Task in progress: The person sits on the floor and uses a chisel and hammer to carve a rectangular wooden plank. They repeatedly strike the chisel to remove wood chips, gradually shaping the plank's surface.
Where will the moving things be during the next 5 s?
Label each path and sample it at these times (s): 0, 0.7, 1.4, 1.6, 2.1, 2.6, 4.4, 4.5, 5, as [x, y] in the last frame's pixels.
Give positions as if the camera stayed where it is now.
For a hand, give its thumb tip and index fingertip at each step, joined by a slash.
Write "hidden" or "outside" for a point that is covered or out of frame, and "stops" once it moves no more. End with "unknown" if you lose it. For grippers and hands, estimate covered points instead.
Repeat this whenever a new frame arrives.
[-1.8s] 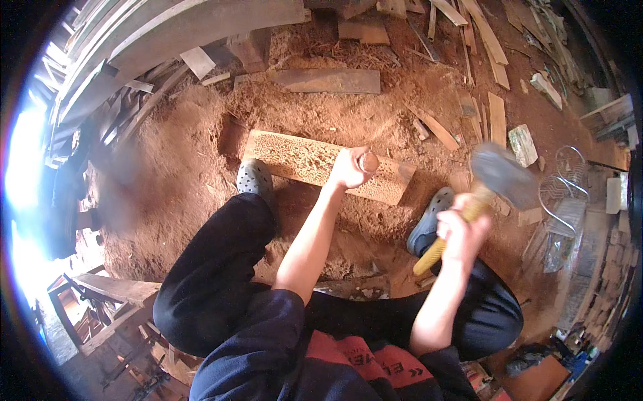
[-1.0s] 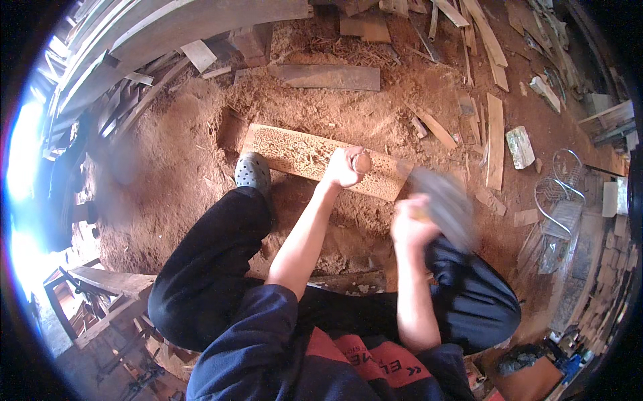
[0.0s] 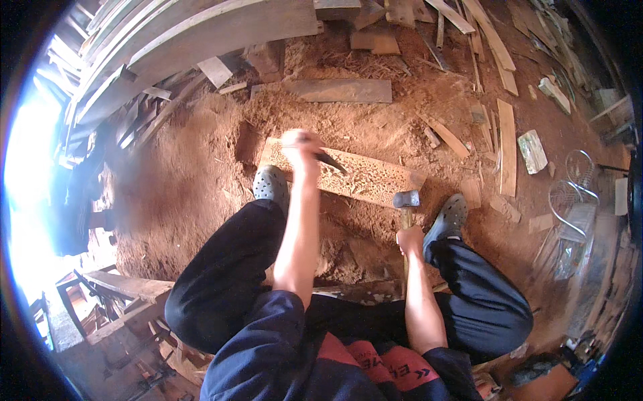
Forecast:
steel-headed hammer with yellow handle: [406, 213] [451, 196] [485, 211] [450, 218] [409, 204] [399, 212] stops
wooden-handled chisel: [313, 152] [360, 169] [359, 176] [361, 176] [317, 162] [355, 181] [343, 165] [327, 162] [340, 164]
left hand: [320, 147]/[319, 140] [371, 170]/[367, 167] [369, 181]/[368, 170] [370, 181]/[370, 171] [325, 165]/[326, 161] [369, 186]/[369, 179] [346, 169]/[345, 165] [332, 163]/[331, 159] [354, 171]/[354, 163]
right hand: [402, 232]/[403, 236] [427, 215]/[436, 209] [445, 215]/[457, 215] [416, 212]/[427, 215] [402, 227]/[407, 228] [396, 231]/[396, 234] [402, 229]/[407, 229] [401, 233]/[407, 232] [395, 231]/[395, 235]

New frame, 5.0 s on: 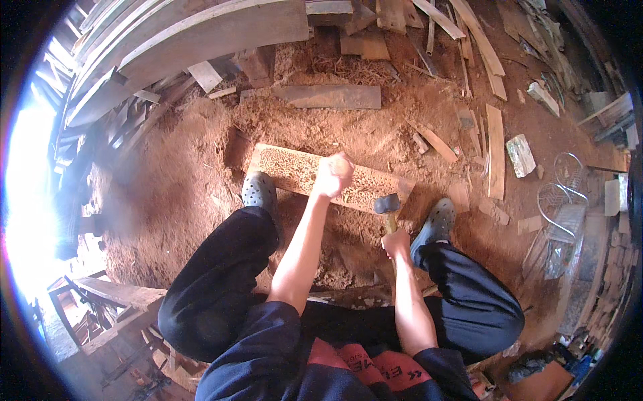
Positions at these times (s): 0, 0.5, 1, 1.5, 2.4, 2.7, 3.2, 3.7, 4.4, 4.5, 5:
steel-headed hammer with yellow handle: [390, 218] [493, 229] [421, 216] [407, 204] [395, 215] [398, 217] [401, 217] [463, 235] [421, 204] [423, 210] [393, 216]
wooden-handled chisel: [338, 170] [359, 181] [362, 183] [359, 183] [328, 164] [368, 189] [395, 184] [367, 180] [355, 179] [359, 178] [354, 182]
left hand: [350, 178]/[351, 170] [369, 188]/[365, 178] [372, 192]/[370, 182] [370, 190]/[366, 183] [343, 168]/[341, 166] [379, 191]/[374, 185] [404, 192]/[406, 180] [376, 191]/[373, 169] [363, 186]/[360, 173] [369, 183]/[363, 173] [366, 190]/[365, 182]
right hand: [388, 238]/[388, 242] [456, 221]/[467, 225] [401, 229]/[408, 224] [390, 226]/[394, 229] [390, 234]/[389, 242] [390, 234]/[388, 242] [389, 240]/[393, 240] [429, 216]/[434, 218] [402, 222]/[403, 225] [403, 227]/[406, 231] [387, 240]/[388, 244]

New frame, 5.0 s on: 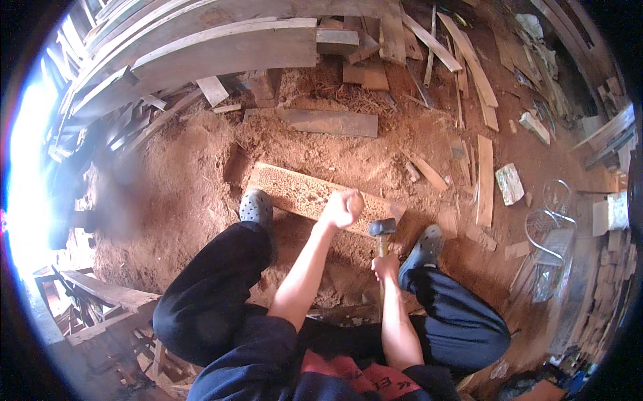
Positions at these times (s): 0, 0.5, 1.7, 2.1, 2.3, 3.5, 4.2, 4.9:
steel-headed hammer with yellow handle: [383, 240] [447, 237] [392, 235] [384, 234] [394, 228] [396, 224] [397, 234] [400, 226]
wooden-handled chisel: [348, 205] [356, 205] [318, 193] [351, 217] [349, 207] [356, 208] [369, 196] [350, 203]
left hand: [358, 213]/[358, 205] [363, 211]/[362, 201] [328, 192]/[328, 188] [361, 223]/[362, 215] [356, 214]/[357, 201] [367, 212]/[365, 204] [378, 201]/[379, 194] [361, 203]/[355, 194]
right hand: [376, 262]/[377, 266] [419, 244]/[428, 242] [388, 254]/[391, 256] [375, 254]/[374, 258] [382, 245]/[381, 247] [390, 249]/[397, 249] [384, 253]/[387, 254] [390, 247]/[397, 248]

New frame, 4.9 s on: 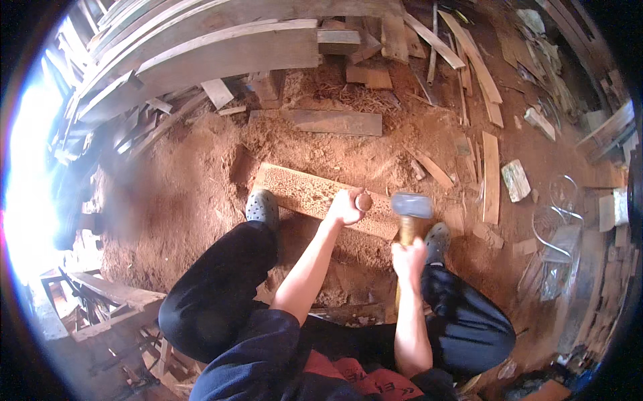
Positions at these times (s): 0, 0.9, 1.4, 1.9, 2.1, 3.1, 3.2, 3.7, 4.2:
steel-headed hammer with yellow handle: [408, 225] [406, 231] [424, 222] [467, 253] [413, 226] [394, 239] [393, 252] [437, 228] [444, 234]
wooden-handled chisel: [358, 202] [313, 186] [361, 186] [370, 204] [367, 213] [369, 203] [398, 218] [369, 204] [369, 205]
left hand: [369, 202]/[363, 193] [319, 183]/[318, 179] [375, 195]/[375, 185] [376, 211]/[374, 200] [373, 216]/[373, 209] [380, 214]/[376, 207] [412, 235]/[417, 219] [377, 211]/[376, 193] [375, 212]/[375, 198]
right hand: [398, 246]/[405, 246] [391, 250]/[395, 250] [402, 232]/[409, 234] [436, 233]/[443, 244] [404, 247]/[411, 244] [391, 257]/[393, 256] [391, 257]/[393, 257] [417, 241]/[424, 238] [422, 237]/[427, 238]

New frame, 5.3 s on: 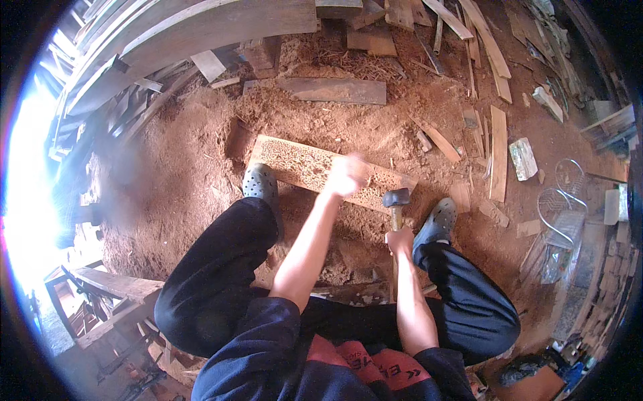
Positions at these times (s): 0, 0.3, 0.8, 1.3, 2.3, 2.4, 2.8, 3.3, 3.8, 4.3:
steel-headed hammer with yellow handle: [396, 213] [398, 229] [479, 210] [460, 223] [406, 220] [402, 219] [406, 219] [405, 223] [434, 211] [418, 192]
wooden-handled chisel: [350, 171] [404, 201] [374, 179] [376, 183] [371, 176] [372, 182] [353, 157] [344, 154] [360, 164] [370, 177]
left hand: [361, 183]/[357, 181] [407, 214]/[414, 197] [383, 186]/[382, 179] [384, 188]/[385, 181] [380, 186]/[381, 178] [381, 193]/[382, 186] [363, 161]/[361, 162] [353, 148]/[350, 142] [372, 171]/[369, 167] [379, 187]/[379, 178]
right hand: [391, 234]/[393, 235] [388, 236]/[391, 239] [448, 220]/[461, 217] [434, 224]/[441, 223] [397, 240]/[399, 242] [397, 239]/[398, 243] [396, 242]/[398, 246] [393, 240]/[394, 245] [411, 223]/[419, 222] [410, 215]/[418, 216]

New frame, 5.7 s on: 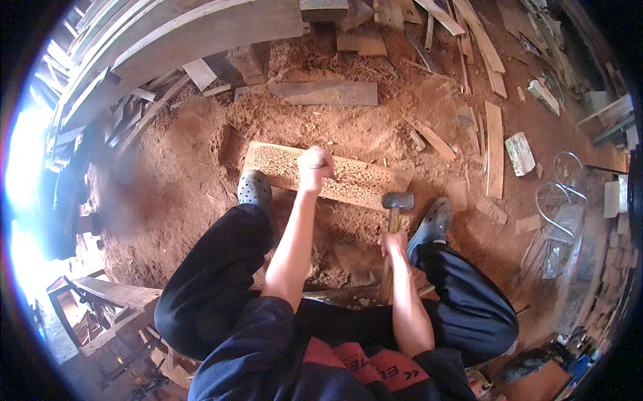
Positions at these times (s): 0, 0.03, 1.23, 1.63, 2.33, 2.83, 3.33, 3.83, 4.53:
steel-headed hammer with yellow handle: [395, 216] [391, 215] [481, 215] [409, 191] [390, 190] [394, 210] [394, 212] [464, 205] [384, 188]
wooden-handled chisel: [318, 163] [320, 164] [363, 181] [352, 179] [353, 180] [312, 160] [358, 169] [339, 166] [349, 170]
left hand: [328, 165]/[324, 163] [337, 164]/[331, 167] [369, 189]/[368, 175] [359, 186]/[357, 175] [364, 188]/[361, 178] [322, 164]/[323, 158] [369, 177]/[364, 161] [349, 173]/[346, 166] [361, 184]/[359, 169]
right hand: [382, 235]/[383, 237] [381, 234]/[381, 236] [444, 221]/[457, 221] [403, 217]/[410, 213] [385, 216]/[394, 211] [389, 232]/[391, 234] [382, 233]/[384, 234] [424, 208]/[435, 210] [386, 207]/[390, 200]

